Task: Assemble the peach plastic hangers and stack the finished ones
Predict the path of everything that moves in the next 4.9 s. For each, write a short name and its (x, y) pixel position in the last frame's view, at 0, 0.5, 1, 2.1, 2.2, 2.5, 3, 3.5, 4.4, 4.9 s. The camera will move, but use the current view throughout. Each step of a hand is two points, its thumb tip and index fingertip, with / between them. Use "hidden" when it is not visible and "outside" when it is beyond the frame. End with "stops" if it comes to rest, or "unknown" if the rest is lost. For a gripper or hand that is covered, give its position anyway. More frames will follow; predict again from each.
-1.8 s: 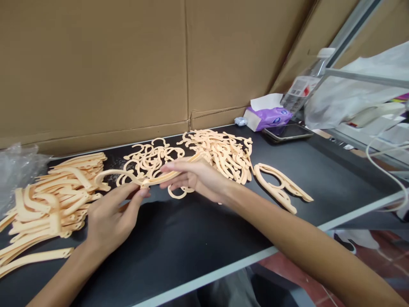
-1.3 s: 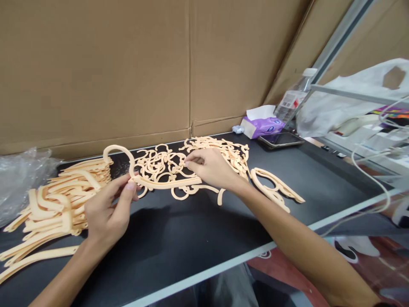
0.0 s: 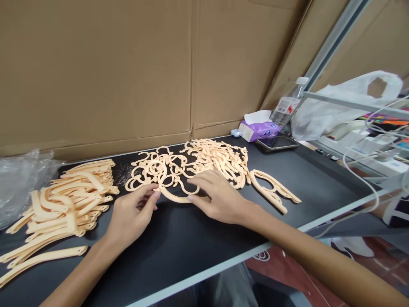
peach plastic folding hanger with hook: (164, 190) (163, 182) (164, 184) (164, 184) (164, 184) (164, 184) (164, 184) (161, 187) (155, 197) (153, 197)
curved peach hanger end piece: hidden hidden (230, 192) (230, 192) (230, 192) (230, 192) (230, 192) (230, 192) (230, 192) (218, 190)
left hand: (160, 193)/(159, 187) (155, 195)/(159, 189) (165, 267)/(171, 227) (164, 262)/(168, 224) (164, 261)/(168, 224) (165, 261)/(168, 224) (163, 261)/(168, 225) (192, 199)/(195, 188) (191, 197)/(196, 199) (194, 196)/(196, 200)
right hand: (192, 195)/(188, 185) (187, 187)/(187, 189) (197, 260)/(191, 214) (196, 259)/(192, 216) (196, 258)/(193, 215) (196, 258)/(193, 217) (211, 223)/(211, 203) (224, 216)/(217, 212) (223, 215)/(217, 210) (220, 193)/(225, 198)

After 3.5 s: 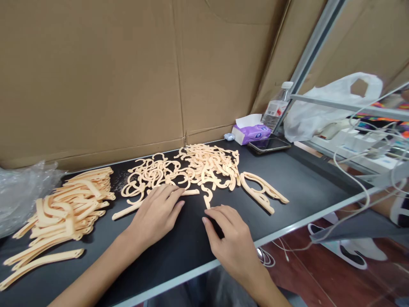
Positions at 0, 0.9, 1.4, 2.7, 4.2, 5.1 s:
peach plastic folding hanger with hook: (152, 193) (147, 202) stops
curved peach hanger end piece: (208, 195) (208, 195) (204, 194) (195, 195) (201, 193) (194, 184)
left hand: (181, 202)/(185, 193) (181, 201)/(186, 203) (183, 200)/(186, 203) (183, 205)/(185, 208) stops
right hand: (210, 218)/(204, 214) (208, 217)/(204, 213) (209, 196)/(214, 201) (197, 194)/(199, 199) (195, 195)/(202, 200) (196, 186)/(203, 196)

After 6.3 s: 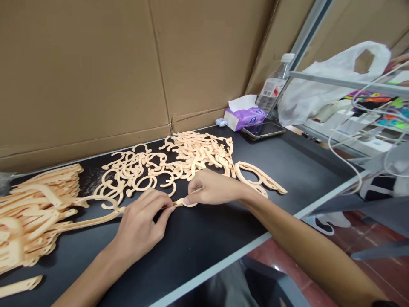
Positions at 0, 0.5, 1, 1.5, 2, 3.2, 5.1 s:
peach plastic folding hanger with hook: (121, 211) (122, 210) (122, 210) (122, 210) (115, 215) (125, 172) (135, 191)
curved peach hanger end piece: (190, 203) (190, 204) (189, 204) (187, 200) (183, 190) (192, 175) hidden
left hand: (171, 206)/(173, 209) (172, 206)/(173, 210) (173, 207)/(174, 211) (170, 205)/(171, 209) (165, 202)/(170, 196) (109, 199)/(109, 191) (125, 212)/(126, 204)
right hand: (187, 204)/(199, 207) (188, 203)/(198, 206) (190, 201)/(202, 204) (187, 199)/(197, 202) (183, 191)/(194, 195) (188, 173)/(191, 176) unknown

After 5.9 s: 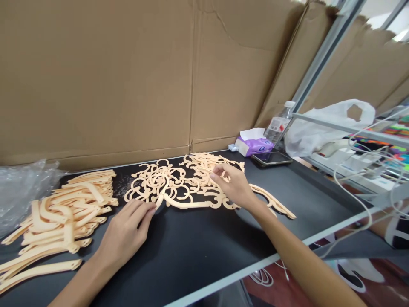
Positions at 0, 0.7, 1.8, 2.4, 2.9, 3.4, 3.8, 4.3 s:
peach plastic folding hanger with hook: (164, 195) (154, 197) (166, 183) (170, 175) (159, 166) (180, 180) (189, 168) (191, 169)
curved peach hanger end piece: (224, 203) (224, 203) hidden hidden (245, 144) (255, 175) (265, 167) (260, 162)
curved peach hanger end piece: (214, 175) (146, 201) (116, 185) (127, 207) (109, 204) (137, 211) (145, 203) (145, 205)
left hand: (153, 212)/(156, 208) (141, 210)/(148, 200) (120, 193)/(121, 185) (145, 203)/(143, 212) (135, 195)/(132, 214) (151, 209)/(151, 204) (147, 205)/(148, 199) (149, 207)/(149, 212)
right hand: (213, 174)/(213, 176) (148, 210)/(141, 201) (175, 186)/(177, 191) (176, 177)/(176, 177) (148, 209)/(153, 193) (157, 187)/(160, 201) (167, 185)/(171, 189) (173, 190)/(174, 192)

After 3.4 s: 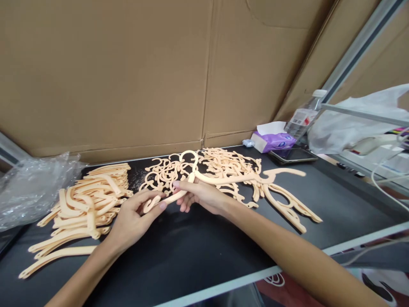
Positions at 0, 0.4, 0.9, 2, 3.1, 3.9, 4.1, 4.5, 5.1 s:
peach plastic folding hanger with hook: (193, 176) (203, 164) (205, 165) (207, 172) (205, 171) (201, 167) (200, 167) (195, 159) (182, 152)
curved peach hanger end piece: (276, 173) (288, 165) (282, 159) (274, 123) (285, 116) (266, 130) (258, 134) (243, 139) (229, 143)
curved peach hanger end piece: (151, 204) (158, 196) (158, 199) (165, 207) (164, 207) (160, 199) (160, 199) (153, 196) (143, 197)
left hand: (165, 203)/(164, 198) (161, 199)/(161, 193) (162, 201)/(162, 205) (165, 209)/(172, 204) (163, 210)/(168, 205) (159, 203)/(162, 198) (161, 203)/(164, 195) (157, 198)/(158, 197) (148, 194)/(148, 193)
right hand: (171, 181)/(173, 195) (181, 180)/(185, 184) (187, 185)/(187, 187) (187, 187)/(185, 185) (179, 186)/(182, 185) (183, 182)/(183, 182) (183, 180)/(184, 182) (181, 173)/(182, 177) (224, 145)/(228, 139)

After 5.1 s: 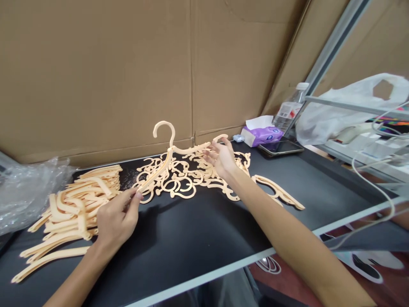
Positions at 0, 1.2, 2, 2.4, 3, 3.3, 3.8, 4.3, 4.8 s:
peach plastic folding hanger with hook: (171, 151) (189, 142) (178, 156) (171, 164) (167, 165) (184, 175) (158, 220) (159, 228) (159, 234)
curved peach hanger end piece: (133, 197) (125, 179) (123, 183) (146, 184) (133, 198) (124, 184) (152, 190) (165, 207) (163, 216)
left hand: (138, 194)/(139, 193) (148, 201)/(150, 198) (122, 184)/(123, 193) (151, 199)/(140, 197) (148, 197)/(143, 199) (138, 188)/(136, 196) (154, 196)/(154, 194) (162, 206)/(164, 205) (159, 204)/(159, 204)
right hand: (212, 142)/(216, 136) (204, 146)/(207, 146) (197, 153)/(202, 150) (190, 158)/(198, 150) (186, 161)/(194, 153) (180, 165)/(183, 155) (167, 195)/(164, 197) (171, 206)/(170, 204) (172, 249)/(158, 206)

